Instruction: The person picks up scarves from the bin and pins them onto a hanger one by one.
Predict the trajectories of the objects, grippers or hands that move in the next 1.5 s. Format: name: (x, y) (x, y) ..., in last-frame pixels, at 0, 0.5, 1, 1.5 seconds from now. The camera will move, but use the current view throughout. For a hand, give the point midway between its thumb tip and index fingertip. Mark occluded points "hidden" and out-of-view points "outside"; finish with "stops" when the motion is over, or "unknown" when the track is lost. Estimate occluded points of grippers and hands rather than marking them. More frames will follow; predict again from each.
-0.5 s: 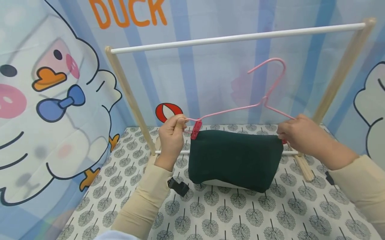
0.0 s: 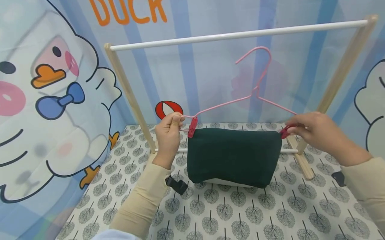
pink wire hanger: (250, 103) (247, 98) (246, 96) (247, 102)
red clothespin: (285, 131) (288, 122) (294, 122) (292, 129)
right hand: (278, 129) (291, 111) (308, 112) (305, 119)

